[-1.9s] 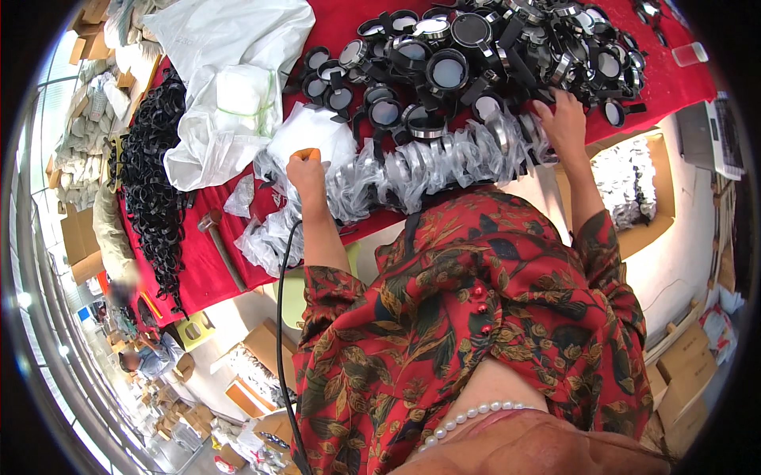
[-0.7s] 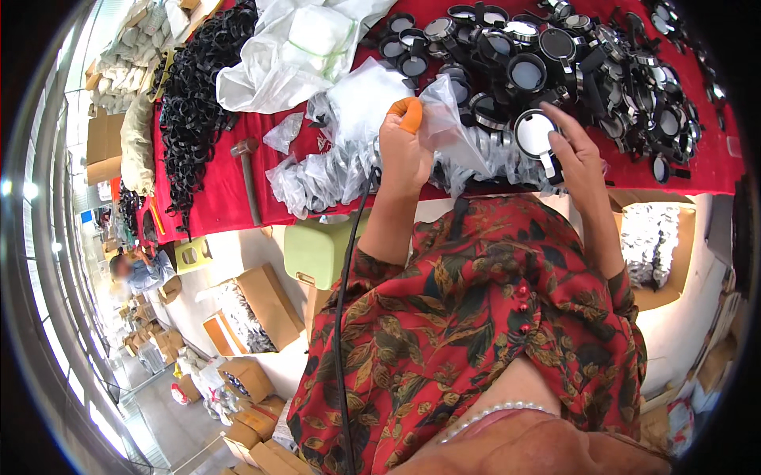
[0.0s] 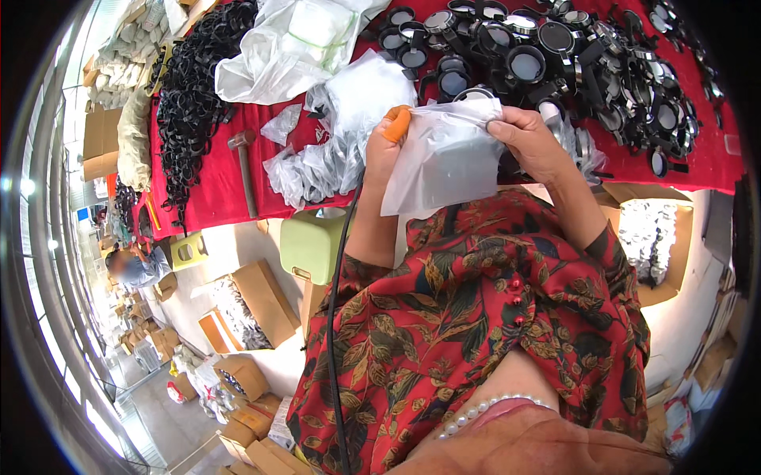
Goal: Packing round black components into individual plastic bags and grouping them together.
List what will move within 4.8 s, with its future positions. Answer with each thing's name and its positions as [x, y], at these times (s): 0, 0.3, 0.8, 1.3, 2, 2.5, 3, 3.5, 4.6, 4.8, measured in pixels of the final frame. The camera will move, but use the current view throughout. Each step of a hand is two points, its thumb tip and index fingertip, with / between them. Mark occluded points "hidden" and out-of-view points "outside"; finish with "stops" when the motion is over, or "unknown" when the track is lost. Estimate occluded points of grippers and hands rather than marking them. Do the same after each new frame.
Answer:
round black component with metal rim: [477, 103] [494, 97] [518, 80] [492, 80] [517, 87] [505, 110] [491, 116] [603, 157] [597, 151] [597, 151]
clear plastic bag: [442, 157] [461, 140] [472, 124] [452, 89] [473, 111] [456, 97] [476, 115] [600, 157] stops
left hand: [404, 112]/[418, 110] [412, 103]/[412, 91] [417, 108]/[433, 107] [472, 119]/[461, 114] [438, 101]/[438, 104] [478, 119]/[476, 108] [506, 160]/[511, 144] [526, 164]/[529, 139] [383, 93]/[369, 86] [387, 103]/[371, 95]
right hand: [491, 125]/[477, 123] [496, 114]/[495, 124] [518, 107]/[519, 108] [479, 118]/[480, 109] [517, 116]/[519, 115] [518, 138]/[514, 87] [511, 143]/[509, 120] [612, 177]/[618, 164] [613, 162]/[619, 147] [614, 137]/[627, 129]

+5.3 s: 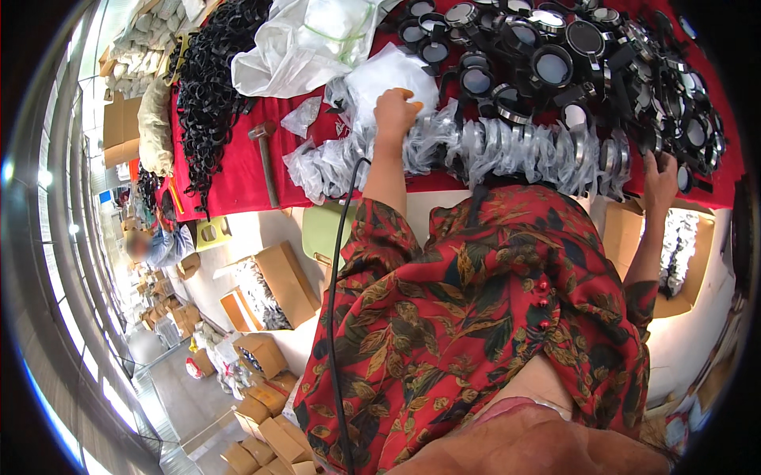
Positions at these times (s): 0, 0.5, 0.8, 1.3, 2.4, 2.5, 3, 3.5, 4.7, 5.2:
round black component with metal rim: [658, 145] [665, 148] [660, 150] [553, 110] [535, 91] [535, 97] [582, 128] [618, 150] [646, 172] [621, 169]
clear plastic bag: hidden hidden hidden [429, 108] [506, 102] [505, 98] [548, 130] [590, 165] [646, 165] [620, 172]
clear plastic bag: hidden hidden hidden hidden hidden hidden hidden hidden [624, 246] [589, 223]
left hand: [414, 102]/[404, 95] [409, 99]/[407, 96] [408, 93]/[401, 95] [431, 85]/[423, 84] [503, 132]/[499, 121] [519, 135]/[508, 121] [522, 132]/[518, 124] [591, 167]/[583, 158] [643, 225]/[642, 215] [603, 179]/[596, 169]
right hand: [650, 151]/[659, 153] [668, 164]/[672, 167] [663, 168]/[666, 169] [567, 132]/[560, 108] [529, 116]/[537, 115] [528, 124]/[537, 122] [570, 150]/[578, 156] [609, 184]/[619, 181] [642, 184]/[648, 171] [635, 171]/[633, 165]

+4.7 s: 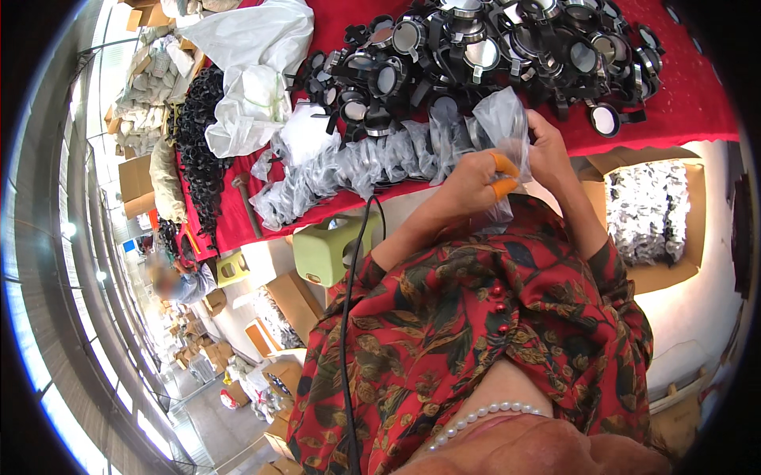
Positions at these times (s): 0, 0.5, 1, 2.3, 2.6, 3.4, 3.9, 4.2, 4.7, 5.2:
clear plastic bag: [502, 121] [508, 139] [503, 136] hidden hidden hidden hidden hidden hidden hidden
clear plastic bag: [492, 214] [449, 202] [473, 178] [490, 143] [502, 149] [510, 142] [519, 151] [522, 135] [536, 144] [518, 155]
round black component with metal rim: [604, 119] [604, 119] [604, 119] [604, 119] [604, 119] [593, 121] [597, 121] [562, 170] [563, 153] [543, 162]
left hand: [514, 185]/[513, 175] [450, 155]/[450, 148] [464, 130]/[460, 122] [465, 126]/[456, 114] [467, 131]/[465, 127] [483, 130]/[477, 126] [502, 144]/[495, 136] [506, 141]/[498, 133] [509, 149]/[512, 140] [507, 149]/[506, 143]
right hand: [507, 143]/[512, 125] [527, 132]/[522, 127] [514, 149]/[514, 133] [519, 130]/[522, 135] [534, 130]/[531, 125] [588, 143]/[591, 129] [607, 130]/[608, 117] [575, 194]/[567, 166] [576, 180]/[562, 158] [561, 183]/[549, 164]

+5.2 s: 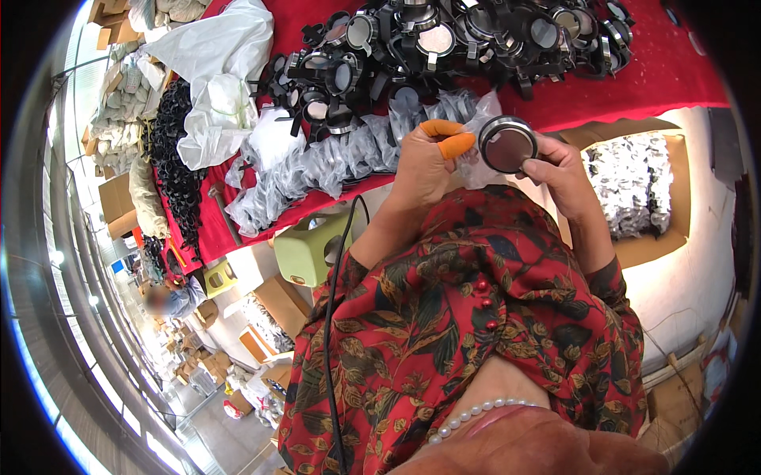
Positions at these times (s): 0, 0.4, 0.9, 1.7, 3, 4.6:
clear plastic bag: [480, 140] [490, 123] [536, 121] [479, 122] [451, 115] [451, 115]
round black component with metal rim: [508, 145] [505, 124] [540, 117] [484, 119] [458, 114] [458, 114]
left hand: [467, 135]/[466, 129] [515, 180]/[514, 169] [489, 174]/[489, 167] [352, 150]/[356, 143] [297, 137]/[300, 139] [300, 123]/[302, 123]
right hand: [527, 165]/[514, 147] [511, 149]/[517, 128] [541, 135]/[546, 125] [508, 121]/[503, 109] [556, 111]/[556, 100] [363, 87]/[352, 75]

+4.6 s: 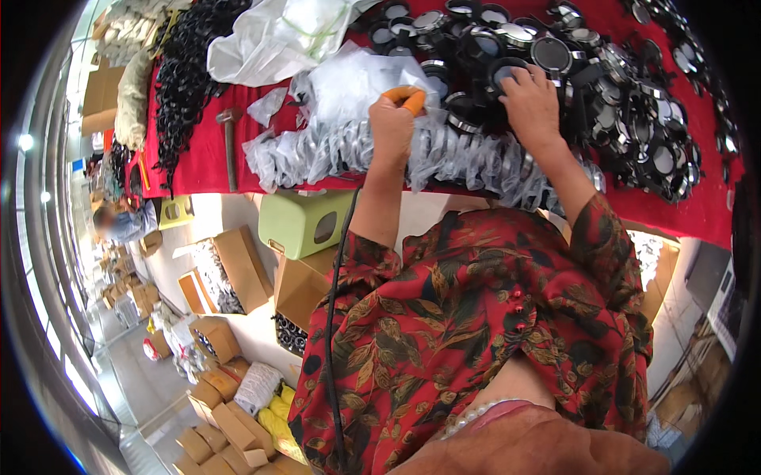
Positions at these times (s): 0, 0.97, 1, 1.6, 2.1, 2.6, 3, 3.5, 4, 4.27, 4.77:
round black component with metal rim: [510, 78] [466, 108] [466, 108] [466, 124] [496, 129] [525, 125] [552, 138] [563, 168] [628, 187] [610, 196] [588, 191]
clear plastic bag: [414, 93] [437, 71] [438, 72] [456, 86] [489, 92] [524, 101] [528, 117] [551, 143] [622, 192] [606, 198] [585, 192]
left hand: [417, 94]/[416, 93] [452, 108]/[450, 100] [447, 106]/[445, 99] [443, 88]/[438, 85] [498, 126]/[500, 120] [502, 116]/[500, 106] [542, 155]/[547, 150] [573, 187]/[587, 177] [586, 270]/[599, 258] [554, 217]/[555, 196] [516, 203]/[512, 184]
right hand: [507, 99]/[506, 82] [474, 98]/[472, 106] [473, 102]/[471, 107] [501, 125]/[508, 103] [515, 140]/[499, 111] [534, 145]/[541, 129] [556, 158]/[555, 145] [571, 192]/[575, 173] [616, 195]/[625, 200] [609, 202]/[617, 203] [593, 199]/[593, 189]

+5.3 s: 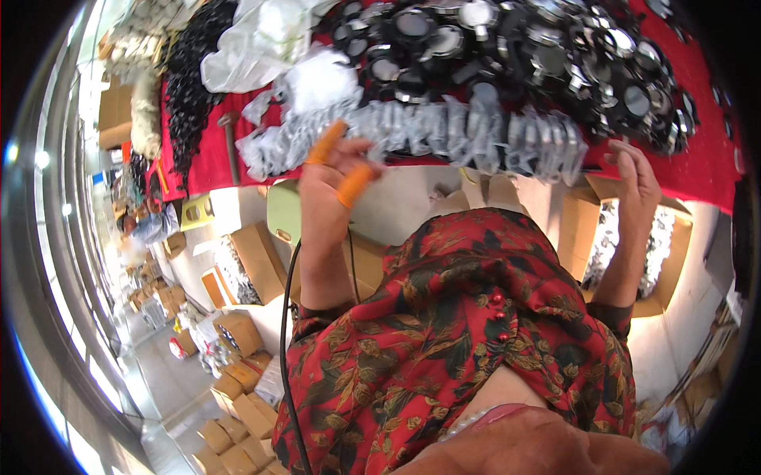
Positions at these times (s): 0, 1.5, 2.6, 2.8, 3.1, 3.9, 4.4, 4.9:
left hand: [357, 166]/[345, 131] [306, 199]/[300, 192] [541, 187]/[542, 151] [539, 184]/[537, 146] [542, 180]/[524, 138] [518, 164]/[502, 155] [514, 162]/[487, 138] [489, 151]/[477, 127]
right hand: [621, 156]/[613, 145] [595, 167]/[600, 161] [556, 146]/[573, 131] [554, 147]/[569, 131] [555, 148]/[570, 135] [555, 150]/[568, 142] [555, 151]/[568, 144] [520, 134]/[521, 116]

